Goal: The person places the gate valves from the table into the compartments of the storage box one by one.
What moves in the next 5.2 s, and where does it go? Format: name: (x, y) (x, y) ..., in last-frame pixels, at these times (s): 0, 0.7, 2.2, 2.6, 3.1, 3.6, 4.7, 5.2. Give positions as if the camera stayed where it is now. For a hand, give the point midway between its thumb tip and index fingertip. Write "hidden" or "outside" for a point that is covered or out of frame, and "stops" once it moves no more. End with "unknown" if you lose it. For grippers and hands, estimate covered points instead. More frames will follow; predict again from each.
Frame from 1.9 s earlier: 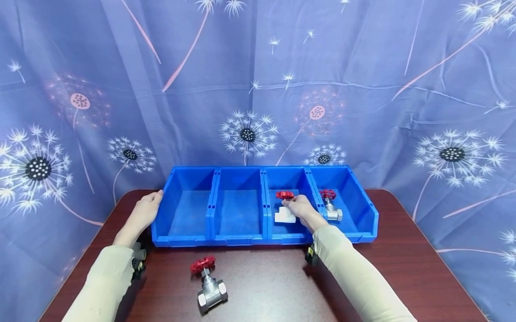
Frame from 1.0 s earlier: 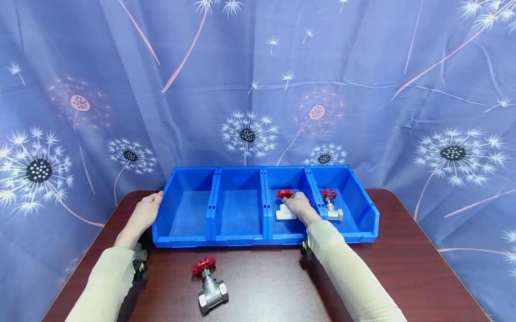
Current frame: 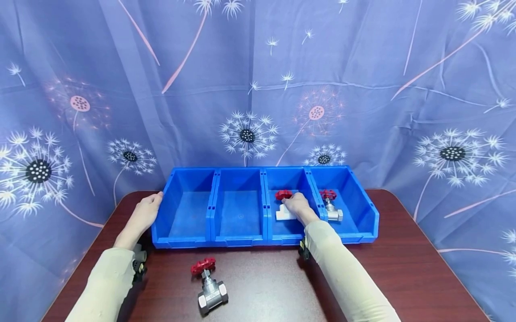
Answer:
right hand: (288, 203) (287, 203) (290, 197) (288, 191) (291, 182) (306, 172) (353, 176) (364, 181)

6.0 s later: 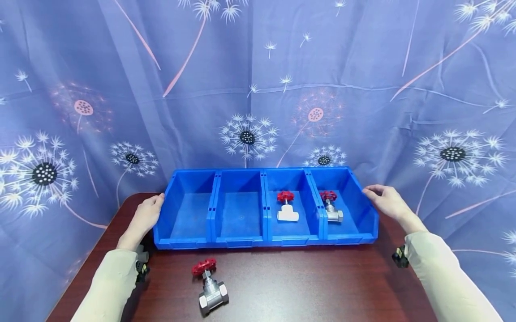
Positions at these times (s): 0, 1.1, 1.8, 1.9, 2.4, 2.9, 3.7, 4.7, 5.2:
left hand: (166, 199) (166, 197) (166, 203) (165, 205) (168, 213) (186, 236) (203, 272) (213, 283) (214, 282)

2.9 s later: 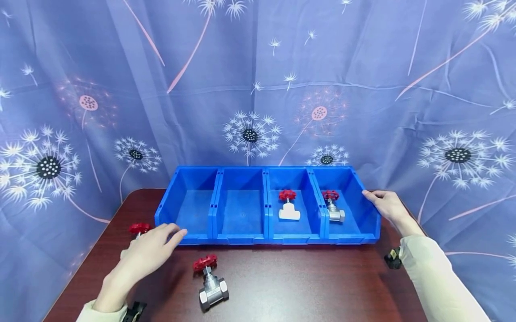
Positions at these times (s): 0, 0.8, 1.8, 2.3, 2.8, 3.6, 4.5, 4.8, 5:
steel valve with red handwheel: (211, 284) (211, 284) (212, 283) (212, 283) (212, 283) (216, 284) (222, 274) (225, 265) (228, 256)
left hand: (188, 233) (203, 269) (214, 280) (215, 279) (216, 279) (219, 277) (226, 267) (230, 258) (232, 249)

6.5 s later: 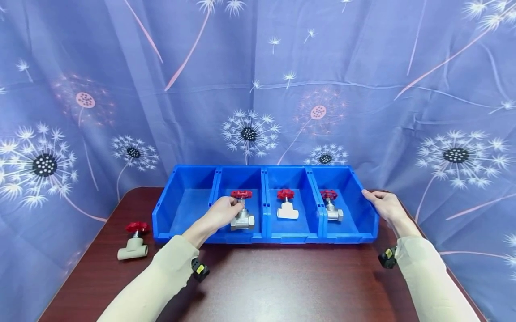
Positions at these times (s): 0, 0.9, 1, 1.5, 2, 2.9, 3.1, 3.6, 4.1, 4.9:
left hand: (245, 209) (246, 202) (246, 203) (245, 202) (244, 203) (244, 201) (243, 202) (244, 202) (248, 199) (254, 199)

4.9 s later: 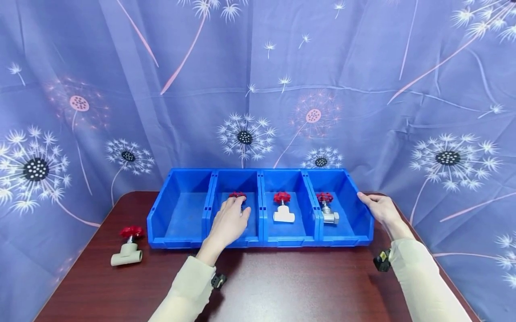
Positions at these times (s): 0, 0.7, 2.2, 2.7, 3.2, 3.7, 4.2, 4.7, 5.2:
left hand: (250, 202) (244, 213) (184, 219) (153, 219) (136, 225) (133, 231) (133, 237) stops

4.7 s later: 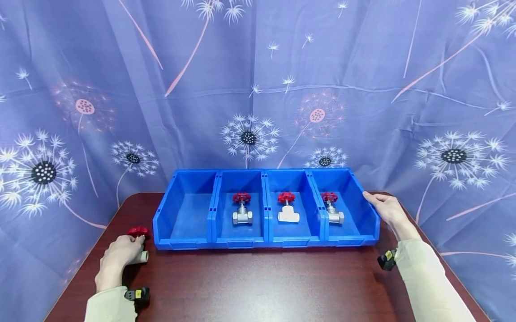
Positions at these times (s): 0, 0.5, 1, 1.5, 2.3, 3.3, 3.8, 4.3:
beige plastic valve with red handwheel: (137, 249) (135, 249) (130, 247) (129, 242) (136, 235) (161, 222) (174, 218) (183, 215)
left hand: (143, 242) (141, 241) (134, 237) (132, 230) (138, 222) (165, 215) (179, 210) (187, 207)

